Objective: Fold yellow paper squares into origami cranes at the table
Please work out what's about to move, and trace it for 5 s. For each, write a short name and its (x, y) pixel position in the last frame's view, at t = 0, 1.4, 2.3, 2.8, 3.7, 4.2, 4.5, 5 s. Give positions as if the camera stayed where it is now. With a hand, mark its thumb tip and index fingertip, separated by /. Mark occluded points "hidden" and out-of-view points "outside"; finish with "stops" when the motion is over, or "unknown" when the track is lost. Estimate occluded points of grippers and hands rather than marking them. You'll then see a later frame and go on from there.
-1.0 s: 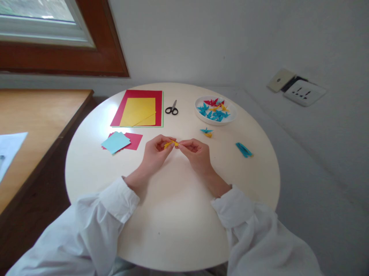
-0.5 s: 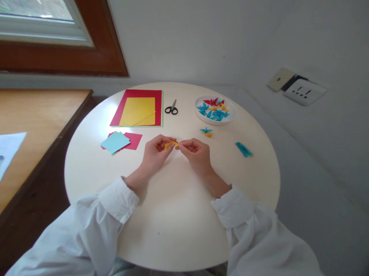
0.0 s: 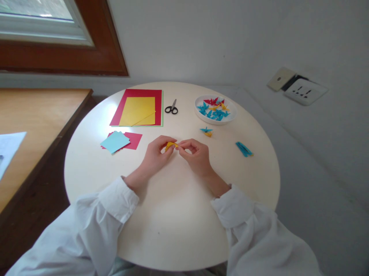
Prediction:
yellow origami paper: (171, 145) (176, 148) (178, 150) (178, 151) (177, 144) (176, 145) (177, 143) (178, 142)
left hand: (174, 146)/(176, 143) (177, 147)/(177, 149) (179, 148)/(178, 150) (179, 149)/(178, 150) (178, 146)/(176, 143) (175, 147)/(175, 147) (176, 143)/(175, 145) (179, 143)/(178, 138)
right hand: (178, 149)/(180, 149) (180, 144)/(180, 140) (181, 142)/(182, 141) (179, 145)/(179, 139) (180, 145)/(179, 146) (179, 145)/(179, 146) (181, 144)/(180, 145) (181, 143)/(180, 144)

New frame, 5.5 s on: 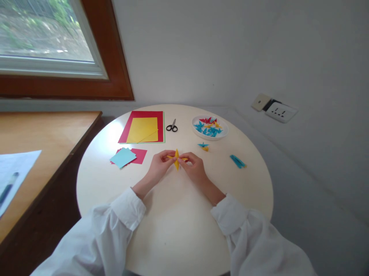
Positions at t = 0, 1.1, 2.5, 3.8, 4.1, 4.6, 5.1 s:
yellow origami paper: (177, 159) (175, 156) (175, 155) (172, 151) (172, 151) (175, 152) (176, 152)
left hand: (178, 158)/(178, 154) (173, 152)/(171, 151) (171, 151)/(172, 151) (165, 148)/(164, 148) (167, 148)/(166, 147) (173, 154)/(173, 152) (172, 153)/(167, 155)
right hand: (179, 159)/(178, 159) (174, 163)/(176, 151) (181, 156)/(182, 150) (178, 159)/(181, 152) (180, 157)/(183, 151) stops

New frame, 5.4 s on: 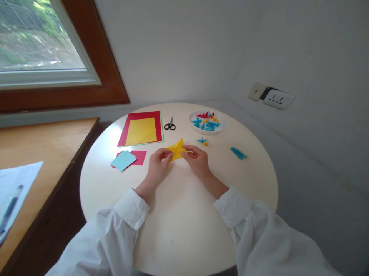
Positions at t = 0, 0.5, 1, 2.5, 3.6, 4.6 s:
left hand: (172, 154)/(172, 156) (174, 154)/(171, 155) (171, 151)/(166, 152) (174, 153)/(169, 148) (172, 151)/(170, 152) (171, 150)/(172, 152)

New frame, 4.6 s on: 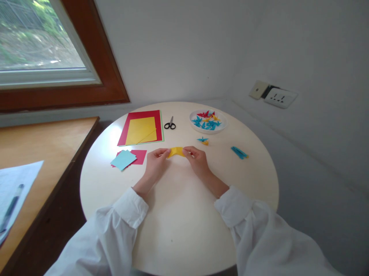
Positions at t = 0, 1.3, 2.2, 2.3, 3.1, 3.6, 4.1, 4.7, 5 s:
left hand: (171, 150)/(172, 152) (175, 153)/(171, 155) (176, 154)/(175, 155) (176, 155)/(175, 155) (174, 157)/(176, 157) (173, 157)/(174, 158) (176, 155)/(176, 152) (176, 153)/(174, 157) (179, 156)/(175, 156)
right hand: (183, 150)/(181, 152) (179, 153)/(182, 152) (179, 154)/(179, 155) (179, 154)/(179, 155) (180, 156)/(177, 157) (177, 157)/(176, 157) (179, 155)/(177, 154) (179, 154)/(177, 158) (181, 153)/(179, 156)

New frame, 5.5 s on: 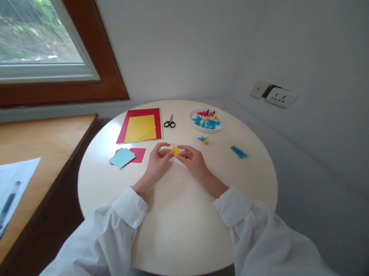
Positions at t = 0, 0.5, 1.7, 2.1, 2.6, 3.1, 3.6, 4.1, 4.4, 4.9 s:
left hand: (175, 152)/(170, 146) (174, 153)/(171, 147) (173, 151)/(176, 149) (175, 150)/(179, 155) (173, 150)/(175, 148) (176, 153)/(176, 152) (176, 154)/(175, 154) (177, 153)/(173, 152) stops
right hand: (176, 156)/(176, 148) (173, 163)/(172, 149) (177, 158)/(176, 147) (176, 157)/(177, 148) (176, 156)/(178, 153) (179, 154)/(180, 153) (179, 154)/(177, 153) (179, 154)/(180, 152) (178, 154)/(182, 153) (179, 154)/(177, 153)

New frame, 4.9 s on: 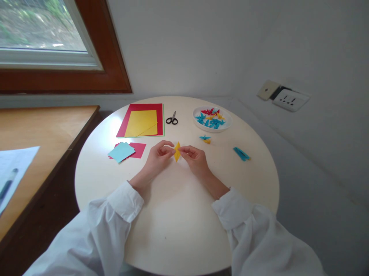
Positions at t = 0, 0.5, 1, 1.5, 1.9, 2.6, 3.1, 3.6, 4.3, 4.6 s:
left hand: (176, 151)/(173, 148) (174, 151)/(177, 148) (177, 150)/(178, 147) (178, 152)/(178, 149) (177, 151)/(177, 150) (176, 151)/(176, 151) (178, 152)/(177, 154) (182, 157)/(179, 161) (178, 150)/(175, 148) (175, 150)/(176, 150)

